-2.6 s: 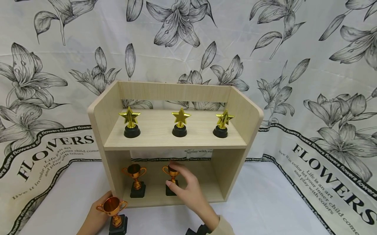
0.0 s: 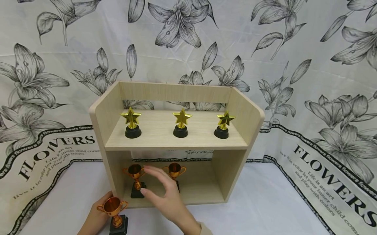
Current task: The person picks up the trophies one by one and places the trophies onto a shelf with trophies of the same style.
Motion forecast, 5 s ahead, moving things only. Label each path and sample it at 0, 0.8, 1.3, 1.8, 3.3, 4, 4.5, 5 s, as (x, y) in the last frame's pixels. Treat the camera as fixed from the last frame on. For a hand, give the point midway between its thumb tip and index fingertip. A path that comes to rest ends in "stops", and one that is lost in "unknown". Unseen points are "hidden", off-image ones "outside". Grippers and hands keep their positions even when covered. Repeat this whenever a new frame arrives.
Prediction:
right hand: (149, 178) (143, 178) (135, 186) (128, 194) (118, 203) (118, 203) (119, 201) (120, 200)

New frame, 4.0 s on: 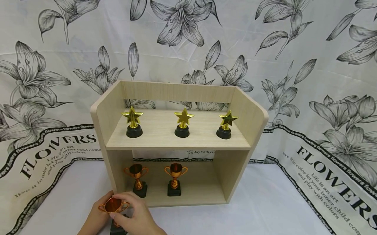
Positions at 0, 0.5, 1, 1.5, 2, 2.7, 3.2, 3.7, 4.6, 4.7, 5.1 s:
bronze cup trophy with black base: (117, 216) (117, 216) (118, 216) (120, 216) (124, 216) (126, 216) (126, 216) (129, 216) (132, 216) stops
right hand: (119, 203) (120, 201) (121, 201) (122, 201) (126, 200) (129, 200) (130, 201) (132, 201) (136, 200) stops

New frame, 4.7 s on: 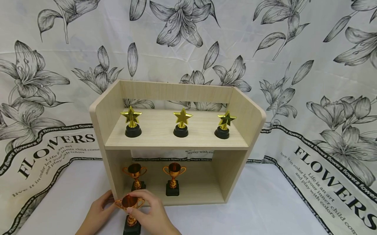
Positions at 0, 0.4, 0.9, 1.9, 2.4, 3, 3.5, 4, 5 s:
bronze cup trophy with black base: (131, 215) (132, 215) (135, 215) (144, 212) (148, 212) (153, 210) (156, 210) (158, 209) (166, 208)
right hand: (135, 199) (136, 200) (139, 199) (148, 197) (152, 197) (158, 195) (161, 194) (164, 194) (172, 193)

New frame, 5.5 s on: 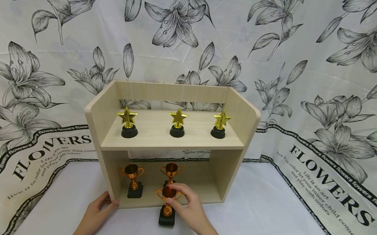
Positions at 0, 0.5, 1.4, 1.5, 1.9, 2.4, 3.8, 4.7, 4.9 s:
bronze cup trophy with black base: (168, 206) (174, 204) (186, 203) (187, 202) (190, 200) (193, 197) (201, 188) stops
right hand: (174, 192) (179, 191) (192, 188) (193, 187) (197, 186) (200, 183) (210, 175) stops

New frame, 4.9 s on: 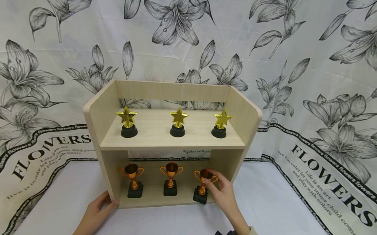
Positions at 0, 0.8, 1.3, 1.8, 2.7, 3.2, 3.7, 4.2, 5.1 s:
bronze cup trophy with black base: (203, 187) (204, 184) (204, 184) (204, 184) (205, 184) (207, 182) (206, 180) (207, 179) hidden

